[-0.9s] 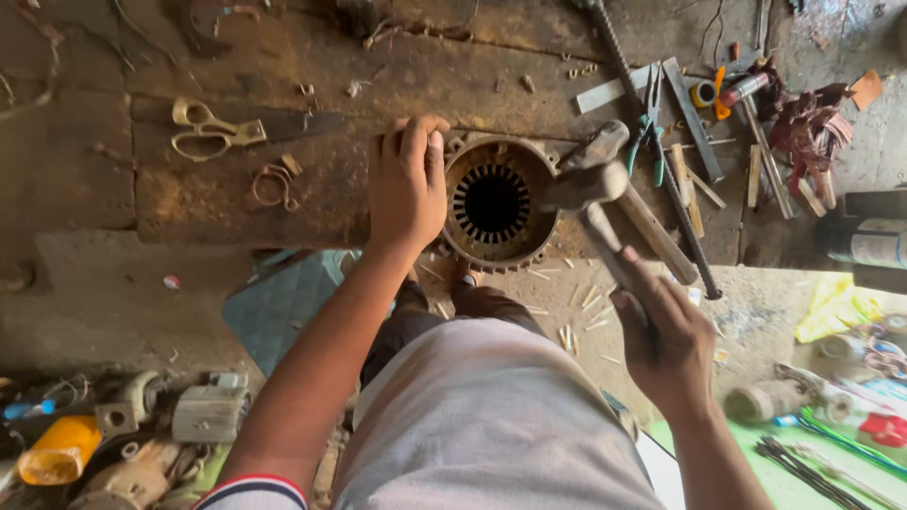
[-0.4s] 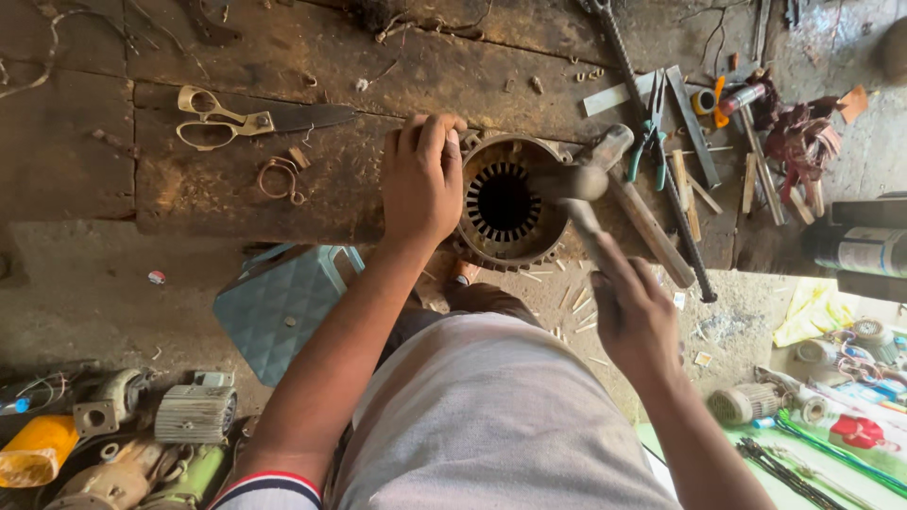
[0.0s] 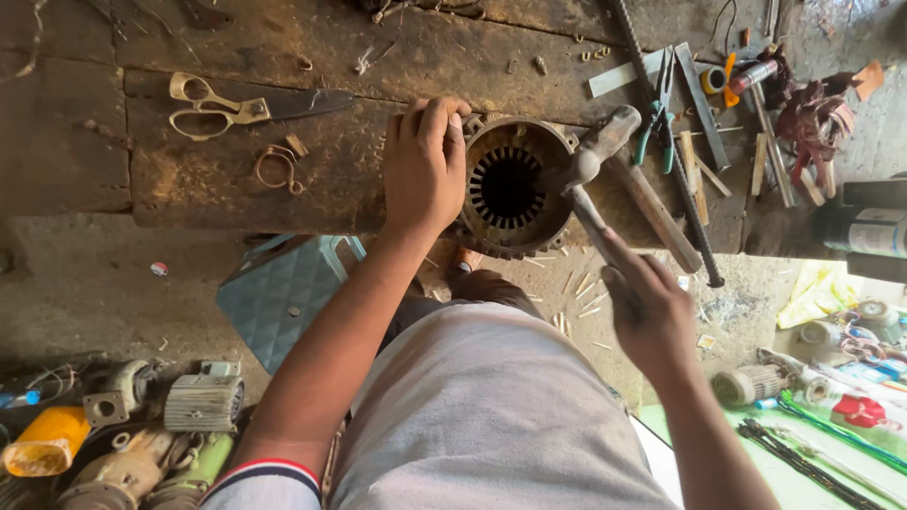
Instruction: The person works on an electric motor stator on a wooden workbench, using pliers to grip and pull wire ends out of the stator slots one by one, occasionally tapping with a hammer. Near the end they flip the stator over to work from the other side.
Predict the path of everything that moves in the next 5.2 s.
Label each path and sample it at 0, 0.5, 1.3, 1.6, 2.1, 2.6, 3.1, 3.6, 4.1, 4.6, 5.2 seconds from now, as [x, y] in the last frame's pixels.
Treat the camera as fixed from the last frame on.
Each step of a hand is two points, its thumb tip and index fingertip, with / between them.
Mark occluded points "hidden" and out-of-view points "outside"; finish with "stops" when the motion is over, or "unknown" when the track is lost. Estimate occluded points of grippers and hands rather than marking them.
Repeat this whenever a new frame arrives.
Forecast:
round finned motor stator: [512, 187] [514, 187] [514, 187] [514, 188] [507, 190] [492, 183] [478, 176] [476, 173] [483, 175] [502, 181] [510, 185]
small metal-handled hammer: [594, 220] [572, 246] [554, 202] [624, 222] [679, 266] [733, 211] [743, 178] stops
teal-handled long-nose pliers: [660, 113] [660, 113] [660, 113] [660, 113] [660, 113] [660, 113] [660, 113] [655, 102] [633, 180] [570, 166] [570, 179]
left hand: [456, 118]/[460, 111] [456, 118]/[463, 111] [456, 117]/[460, 108] [494, 130]/[481, 105] [508, 129]/[520, 107] [496, 139]/[506, 104] [476, 119]/[483, 85] [479, 123]/[486, 86] [482, 128]/[494, 99] [494, 128]/[507, 103] [514, 133]/[516, 106]
right hand: [608, 278]/[610, 239] [590, 295]/[588, 258] [578, 262]/[579, 223] [619, 274]/[640, 242] [658, 315]/[677, 287] [712, 251]/[729, 225] [667, 163]/[682, 137] [627, 125]/[647, 78] [633, 201]/[618, 162] [604, 188]/[582, 155] [590, 203]/[590, 168]

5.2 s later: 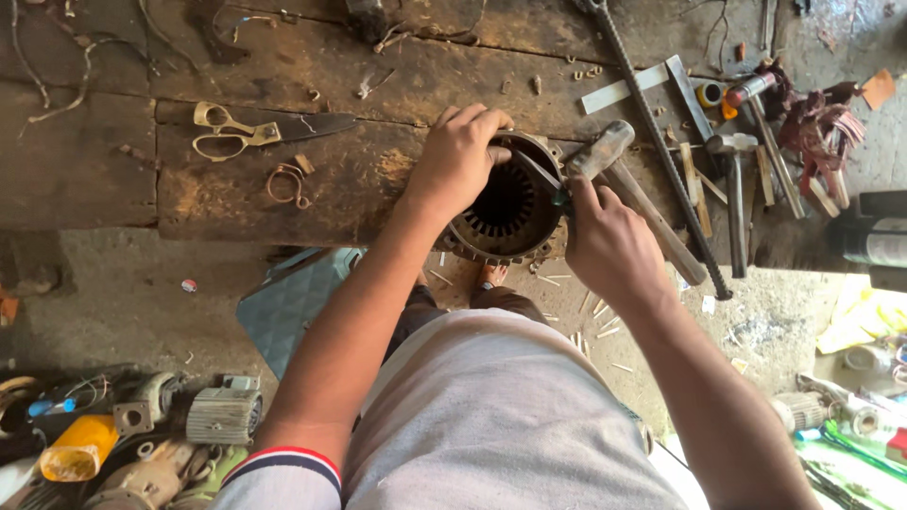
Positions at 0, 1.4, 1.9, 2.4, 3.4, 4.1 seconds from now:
round finned motor stator: [505, 198] [511, 199] [500, 197] [492, 198] [481, 185] [494, 192]
teal-handled long-nose pliers: [556, 190] [643, 219] [666, 360] [686, 224] [670, 168] [686, 148]
left hand: [505, 149]/[506, 124] [500, 122]/[502, 116] [444, 202]/[434, 178] [513, 243]/[489, 223] [547, 228]/[513, 194] [454, 199]/[408, 163]
right hand: [580, 214]/[580, 180] [660, 226]/[658, 207] [659, 363]/[654, 359] [662, 254]/[689, 218] [624, 201]/[639, 160] [653, 187]/[678, 158]

